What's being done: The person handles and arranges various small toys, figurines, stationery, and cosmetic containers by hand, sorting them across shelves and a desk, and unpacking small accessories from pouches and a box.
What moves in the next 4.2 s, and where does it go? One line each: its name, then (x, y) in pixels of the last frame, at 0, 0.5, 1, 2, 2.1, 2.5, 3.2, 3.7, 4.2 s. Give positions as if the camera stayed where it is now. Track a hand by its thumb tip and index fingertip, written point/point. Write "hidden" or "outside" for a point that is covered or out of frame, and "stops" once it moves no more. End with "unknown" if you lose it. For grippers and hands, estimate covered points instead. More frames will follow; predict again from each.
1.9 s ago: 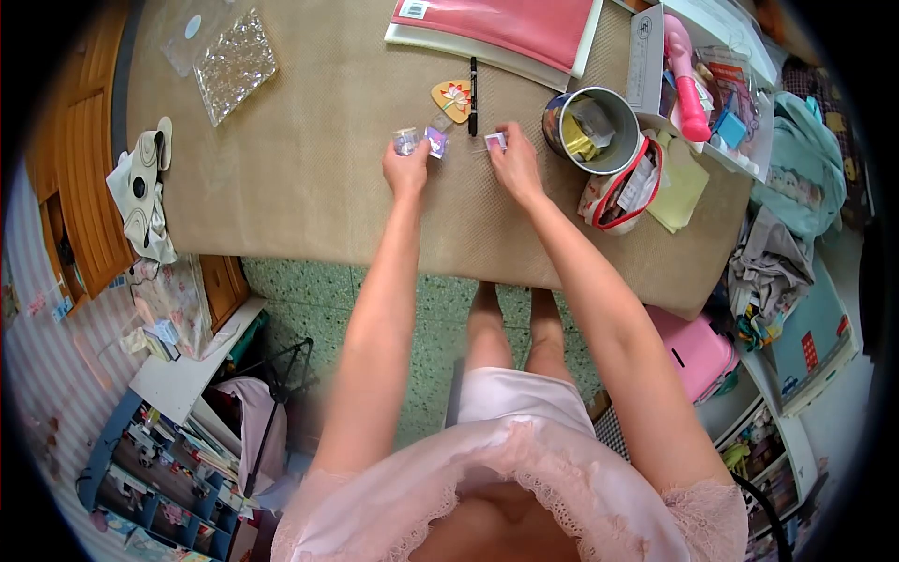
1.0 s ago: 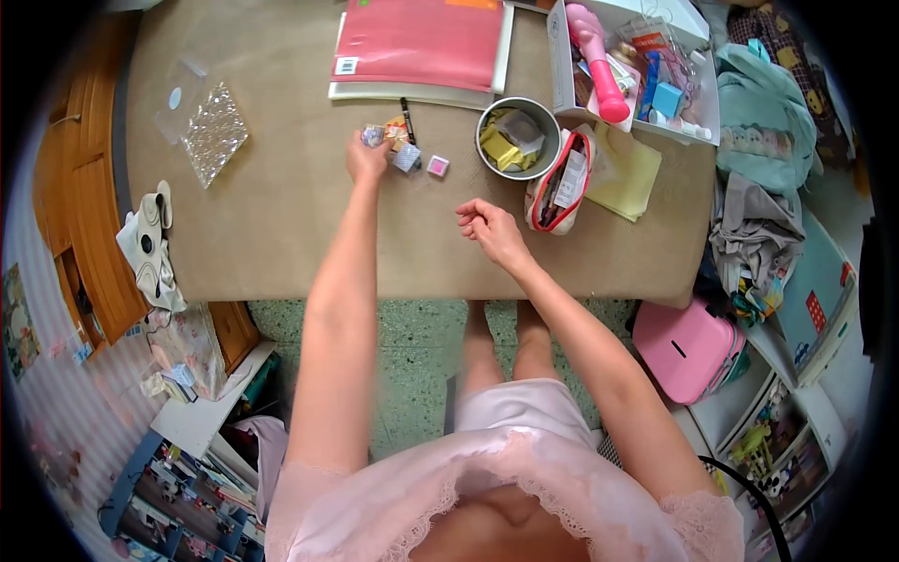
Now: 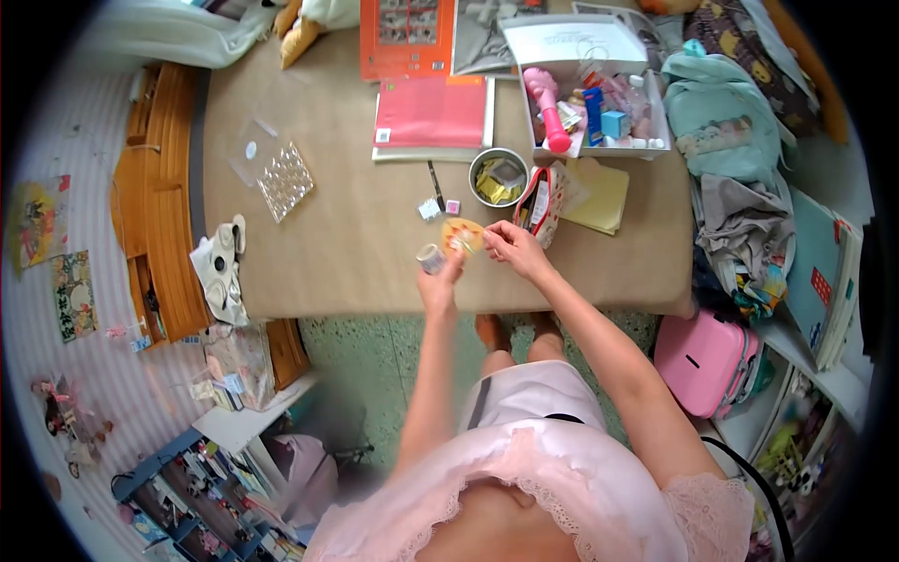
patterned washi tape roll: (430, 259) (479, 430) outside outside outside outside outside outside (724, 561)
yellow fan-shaped ornament: (464, 236) (560, 442) outside outside outside outside outside outside outside
left hand: (457, 252)/(445, 249) (518, 442)/(510, 426) outside outside outside outside outside outside outside
right hand: (487, 234)/(487, 239) (588, 459)/(576, 456) outside outside outside outside outside outside outside

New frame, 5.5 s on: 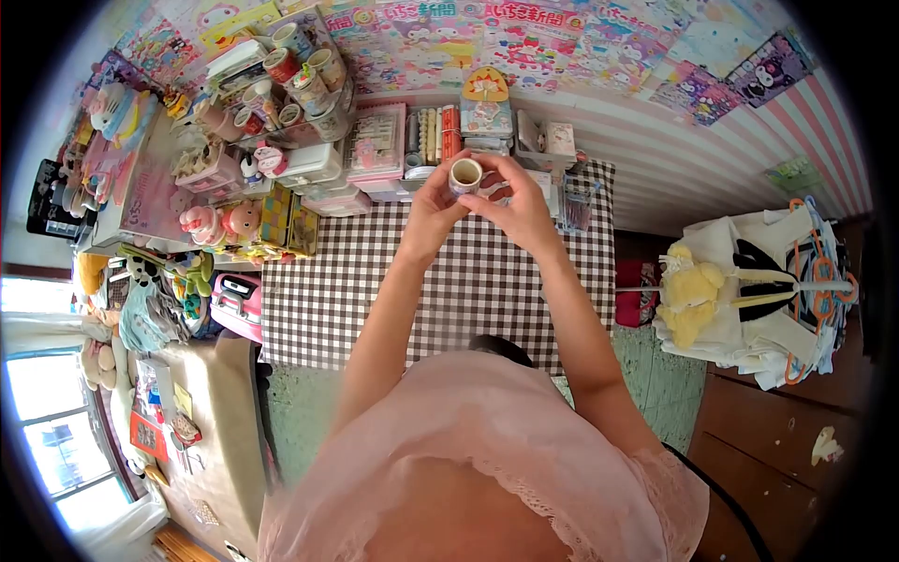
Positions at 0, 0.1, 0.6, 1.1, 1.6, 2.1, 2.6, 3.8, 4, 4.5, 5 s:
patterned washi tape roll: (465, 177) (467, 185) (484, 216) (563, 195) (558, 195) (563, 197) hidden hidden hidden hidden hidden
left hand: (476, 201)/(467, 154) (480, 208)/(472, 161) (477, 210)/(483, 199) (476, 223)/(480, 217) (470, 227)/(474, 220) (454, 262)/(460, 255) (292, 358)/(304, 344) (152, 436)/(154, 429) (151, 434)/(153, 428) (154, 429)/(156, 424) (155, 418)/(159, 414)
right hand: (468, 195)/(474, 168) (471, 205)/(479, 176) (487, 236)/(495, 205) (560, 206)/(569, 190) (554, 209)/(565, 191) (558, 203)/(562, 181) (306, 373)/(291, 359) (154, 432)/(153, 429) (154, 430)/(153, 427) (158, 402)/(157, 393) (161, 391)/(156, 380)

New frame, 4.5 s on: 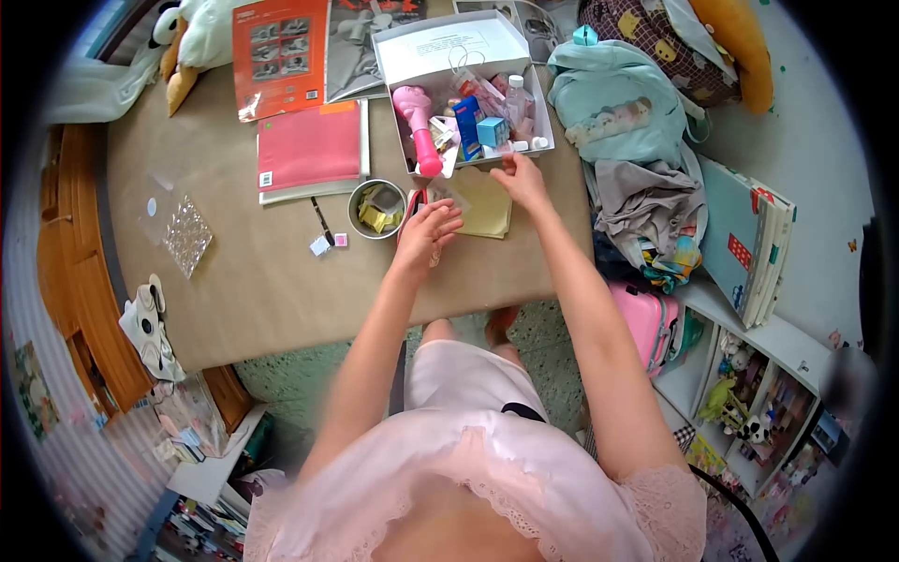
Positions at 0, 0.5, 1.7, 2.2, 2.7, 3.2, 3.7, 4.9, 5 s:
blue mini drawer box: (492, 132) (493, 132) (467, 164) (443, 133) (458, 143) (456, 149) (545, 196) (645, 517) (655, 510)
white cosmetic bottle: (518, 146) hidden (500, 146) (494, 138) (457, 167) (451, 178) (527, 219) (641, 512) (651, 506)
pink cosmetic bottle: hidden hidden hidden hidden (524, 127) (520, 140) (602, 240) (640, 534) (651, 524)
left hand: (443, 209)/(450, 202) (454, 180)/(458, 177) (460, 155)/(465, 157) (443, 131)/(442, 132) (441, 136)/(455, 147) (438, 141)/(450, 153) (521, 178)/(536, 195) (654, 507)/(646, 512) (664, 499)/(656, 505)
right hand: (491, 172)/(505, 159) (490, 146)/(509, 126) (501, 153)/(507, 140) (492, 141)/(505, 134) (530, 117)/(529, 118) (516, 141)/(524, 135) (598, 251)/(602, 226) (640, 533)/(643, 527) (651, 522)/(654, 517)

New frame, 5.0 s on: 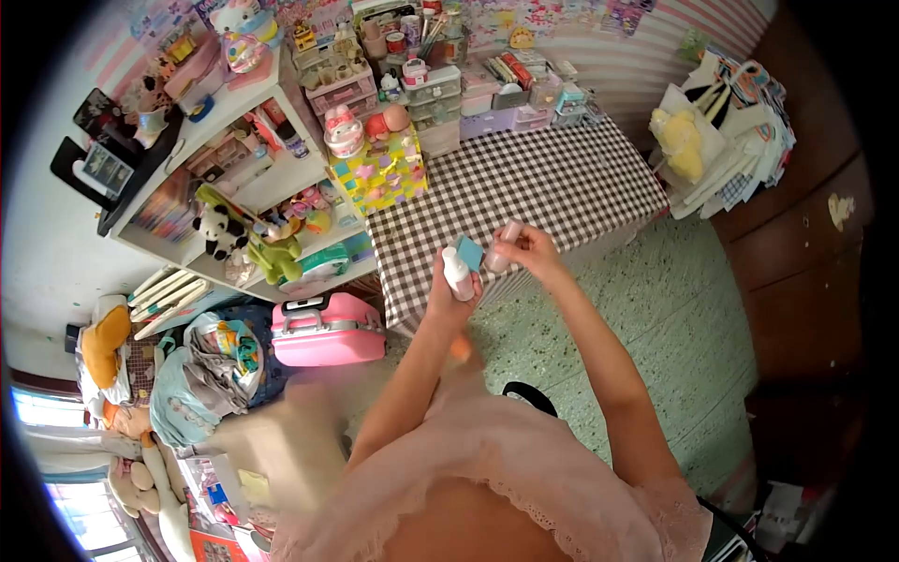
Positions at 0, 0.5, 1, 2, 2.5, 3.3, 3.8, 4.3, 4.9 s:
blue mini drawer box: (469, 253) (458, 180) (471, 168) (454, 170) (475, 179) (474, 180) (474, 180) (478, 178) (552, 142)
white cosmetic bottle: (457, 274) (449, 193) (493, 182) (468, 175) (458, 191) (451, 135) (424, 153) stops
pink cosmetic bottle: (503, 246) (483, 171) (474, 165) (429, 157) (429, 157) (426, 166) (432, 170) stops
left hand: (437, 252)/(463, 254) (435, 182)/(452, 182) (473, 165)/(464, 170) (450, 169)/(456, 174) (441, 190)/(449, 195) (435, 163)/(429, 181) (442, 172)/(436, 187) (453, 168)/(448, 182) (544, 140)/(534, 152)
right hand: (498, 249)/(497, 237) (481, 182)/(481, 171) (476, 175)/(470, 163) (468, 162)/(451, 153) (488, 184)/(468, 167) (453, 146)/(446, 134) (438, 162)/(430, 153) (491, 184)/(476, 164) (562, 151)/(551, 130)

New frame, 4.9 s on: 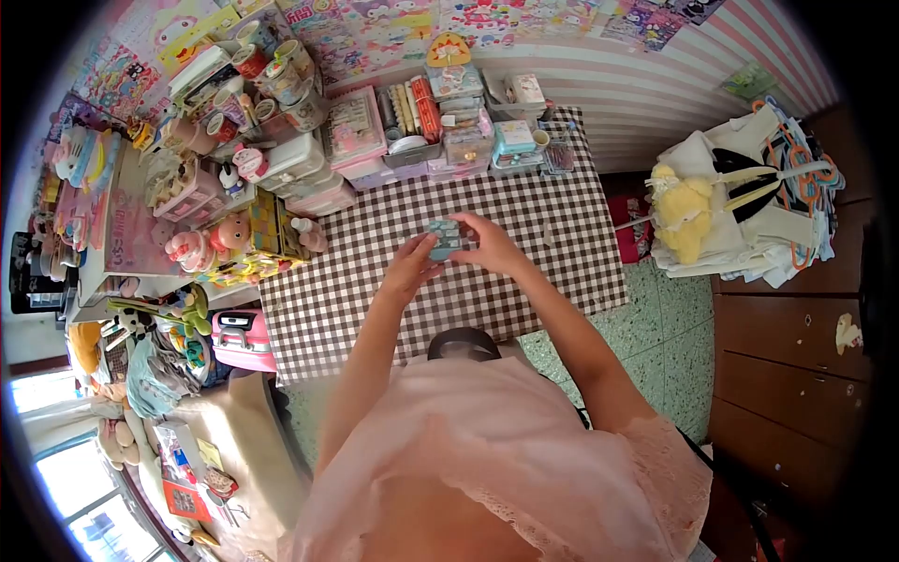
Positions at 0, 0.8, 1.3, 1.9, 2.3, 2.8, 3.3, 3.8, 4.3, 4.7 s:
blue mini drawer box: (445, 239) (441, 311) (499, 343) (600, 208) (592, 184) (593, 136) (562, 102) (555, 118) (542, 120) (541, 119)
left hand: (432, 237)/(431, 235) (437, 335)/(422, 292) (486, 364)/(461, 315) (591, 222)/(581, 211) (583, 205)/(579, 195) (572, 194)/(570, 186) (552, 166)/(547, 170) (555, 176)/(547, 180) (558, 187)/(546, 191) (557, 186)/(547, 190)
right hand: (453, 258)/(450, 219) (462, 334)/(452, 275) (516, 363)/(508, 305) (619, 216)/(603, 180) (590, 201)/(584, 154) (592, 150)/(588, 126) (559, 110)/(558, 93) (559, 129)/(547, 105) (544, 134)/(546, 104) (545, 133)/(547, 109)

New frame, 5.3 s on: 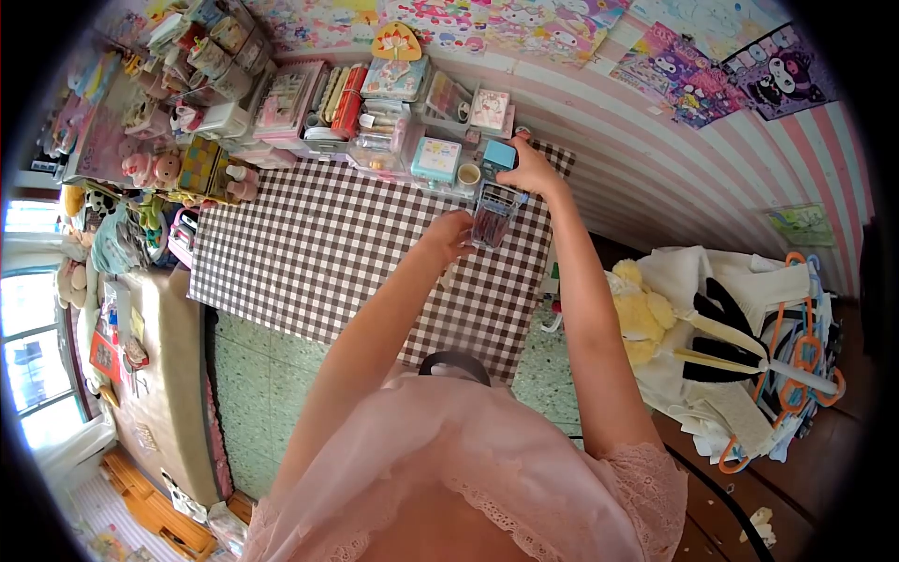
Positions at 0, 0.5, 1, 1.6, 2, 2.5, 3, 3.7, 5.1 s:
miniature wire shopping cart: (494, 216) (495, 216) (495, 216) (495, 216) (495, 216) (494, 217) (518, 203) (520, 183) hidden
left hand: (473, 220)/(474, 214) (435, 196)/(417, 180) (441, 197)/(427, 187) (432, 192)/(418, 183) (434, 187)/(426, 182) (437, 212)/(429, 202) (494, 227)/(491, 213) (448, 252)/(456, 243) (155, 379)/(159, 369)
right hand: (499, 176)/(514, 143) (498, 166)/(501, 155) (489, 158)/(493, 148) (501, 169)/(516, 140) (495, 167)/(515, 142) (532, 198)/(535, 195) (538, 195)/(538, 197) (545, 216)/(536, 221) (165, 380)/(167, 378)

